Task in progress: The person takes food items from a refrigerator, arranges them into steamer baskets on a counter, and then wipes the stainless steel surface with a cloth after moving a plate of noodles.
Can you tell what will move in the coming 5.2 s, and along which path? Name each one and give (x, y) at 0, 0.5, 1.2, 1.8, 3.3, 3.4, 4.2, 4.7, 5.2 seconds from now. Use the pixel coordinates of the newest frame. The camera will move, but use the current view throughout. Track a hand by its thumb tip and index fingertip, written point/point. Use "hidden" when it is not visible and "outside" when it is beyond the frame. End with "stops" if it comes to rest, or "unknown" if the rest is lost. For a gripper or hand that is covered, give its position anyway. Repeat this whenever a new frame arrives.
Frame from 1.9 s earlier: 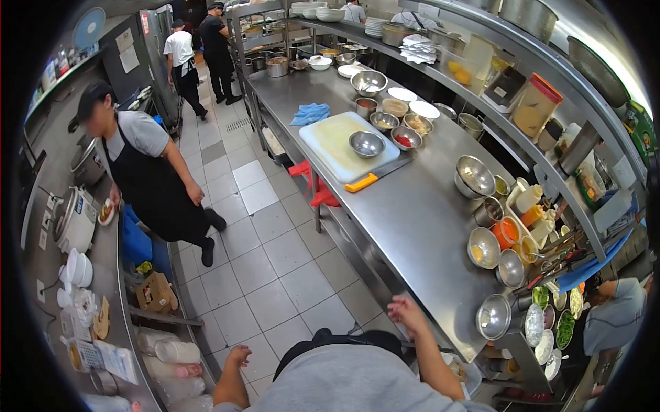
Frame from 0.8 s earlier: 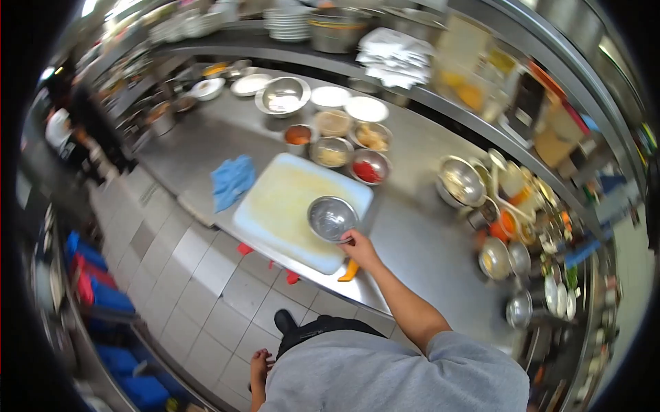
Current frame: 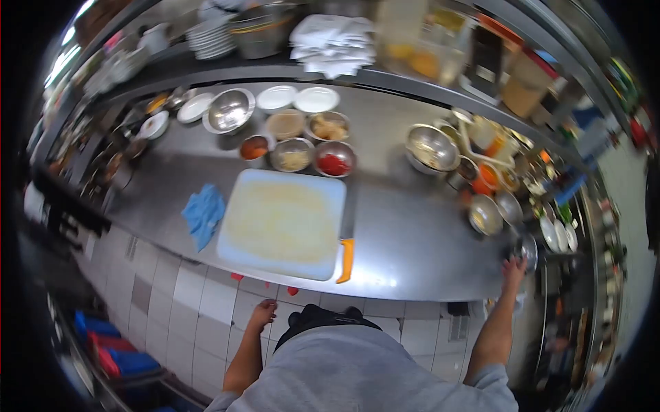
blue cleaning cloth: (204, 214) (204, 214) (204, 214) (176, 201) (195, 237) (198, 267) (149, 252) (246, 368) (284, 343)
left hand: (276, 306)/(275, 304) (242, 330)/(237, 327) (198, 358)/(200, 360) (199, 369)/(204, 371) (126, 256)/(129, 257) (129, 256)/(132, 258) (137, 267)/(144, 261) (161, 265)/(169, 258) (214, 290)/(222, 289)
right hand: (512, 256)/(522, 254) (301, 304)/(308, 302) (191, 230)/(175, 209) (164, 211)/(164, 194) (178, 243)/(181, 234) (180, 269)/(186, 265) (130, 250)/(141, 244) (233, 360)/(245, 365) (282, 350)/(289, 351)

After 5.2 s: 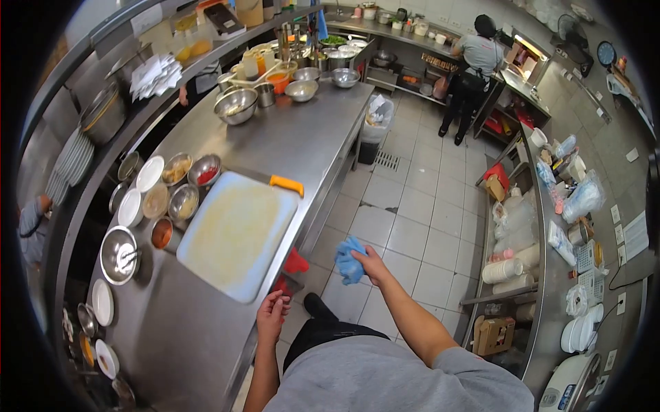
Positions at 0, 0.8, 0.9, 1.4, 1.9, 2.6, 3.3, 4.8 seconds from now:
blue cleaning cloth: (350, 260) (302, 145) (291, 138) (277, 137) (300, 112) (359, 87) (347, 138) (280, 146)
left hand: (279, 300)/(280, 292) (261, 190)/(263, 186) (267, 177)/(268, 174) (296, 92)/(296, 98) (294, 86)/(292, 88) (297, 96)/(298, 99) (397, 224)/(394, 229) (366, 297)/(367, 302)
right hand: (354, 251)/(357, 251) (297, 163)/(292, 151) (289, 156)/(281, 147) (293, 139)/(281, 141) (300, 117)/(294, 117) (363, 95)/(359, 91) (348, 142)/(341, 139) (294, 151)/(287, 144)

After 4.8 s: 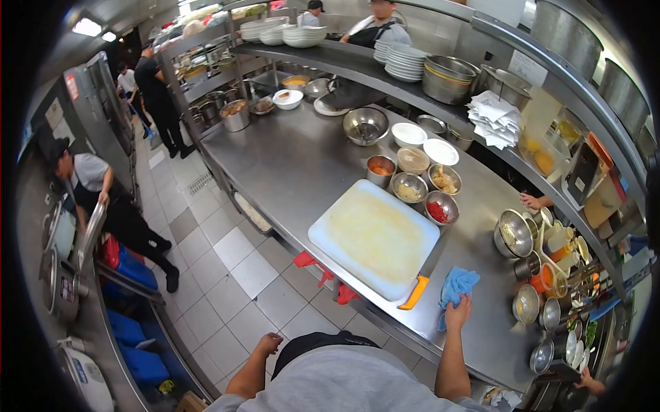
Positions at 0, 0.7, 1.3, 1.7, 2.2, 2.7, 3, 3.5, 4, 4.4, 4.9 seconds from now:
blue cleaning cloth: (458, 287) (453, 288) (440, 294) (438, 295) (440, 295) (440, 295) (440, 296) (425, 311) (324, 311) (255, 282) (231, 259)
left hand: (285, 338)/(282, 338) (272, 309)/(270, 309) (260, 313)/(258, 314) (271, 310)/(269, 311) (267, 316)/(265, 315) (270, 317)/(268, 317) (268, 320)/(266, 319) (272, 316)/(270, 316) (273, 300)/(279, 294) (255, 284)/(262, 282) (237, 260)/(239, 258)
right hand: (452, 304)/(462, 296) (443, 307)/(455, 300) (426, 311)/(440, 304) (423, 312)/(437, 306) (424, 312)/(438, 305) (424, 313)/(438, 306) (424, 313)/(438, 306) (416, 325)/(430, 317) (331, 314)/(334, 307) (271, 299)/(273, 294) (261, 281)/(262, 280)

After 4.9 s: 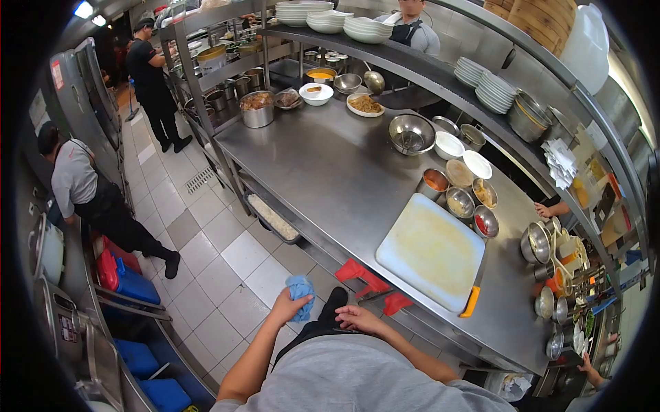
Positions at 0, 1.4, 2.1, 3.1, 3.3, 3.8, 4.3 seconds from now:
blue cleaning cloth: (300, 295) (290, 151) (290, 144) stops
white noodle plate: (365, 105) (365, 105) (365, 105) (348, 131) (344, 141) (345, 149) (345, 150)
left hand: (311, 297)/(307, 292) (290, 164)/(289, 155) (292, 153)/(292, 145) stops
right hand: (341, 315)/(336, 312) (339, 197)/(339, 198) (360, 113)/(359, 121) (363, 145)/(361, 148) (364, 157)/(361, 161) (370, 202)/(376, 200) (361, 175)/(356, 170)

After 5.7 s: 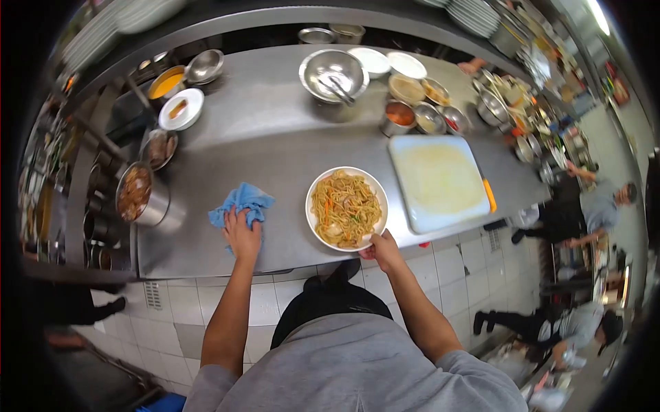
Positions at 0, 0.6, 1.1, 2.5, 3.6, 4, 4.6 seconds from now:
blue cleaning cloth: (241, 206) (383, 205) (415, 307) (445, 315) (400, 209) (465, 266) (520, 201)
white noodle plate: (346, 208) (456, 298) (499, 360) (518, 403) stops
left hand: (255, 223)/(248, 211) (370, 217)/(379, 205) (409, 290)/(413, 285) (441, 309)/(436, 305) (390, 224)/(388, 209) (454, 259)/(456, 255) (515, 198)/(514, 186)
right hand: (370, 237)/(366, 230) (450, 331)/(454, 321) (487, 376)/(488, 372) (473, 365)/(471, 364) (480, 315)/(477, 314) (480, 324)/(477, 323) (480, 349)/(476, 350)

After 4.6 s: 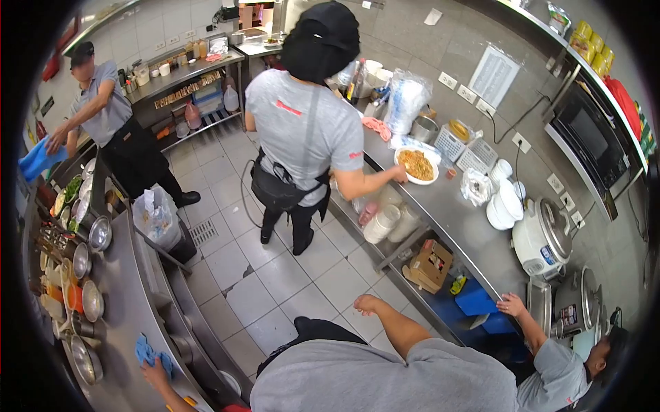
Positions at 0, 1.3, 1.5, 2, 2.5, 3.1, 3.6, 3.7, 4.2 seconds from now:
blue cleaning cloth: (153, 355) (128, 310) (132, 343) hidden hidden hidden hidden (131, 347) (131, 347)
left hand: (153, 358)/(142, 359) (125, 314)/(115, 310) (128, 341)/(118, 341) (131, 264)/(121, 262) (131, 263)/(121, 264) (131, 268)/(123, 268) (131, 269)/(123, 268) (131, 270)/(123, 267) (174, 296)/(176, 295)
right hand: (353, 307)/(354, 309) (151, 260)/(154, 260) (183, 228)/(182, 231) (248, 211)/(255, 214) (256, 240)/(261, 244) (272, 260)/(276, 264) (270, 259)/(274, 263) (267, 259)/(271, 261) (203, 252)/(204, 252)

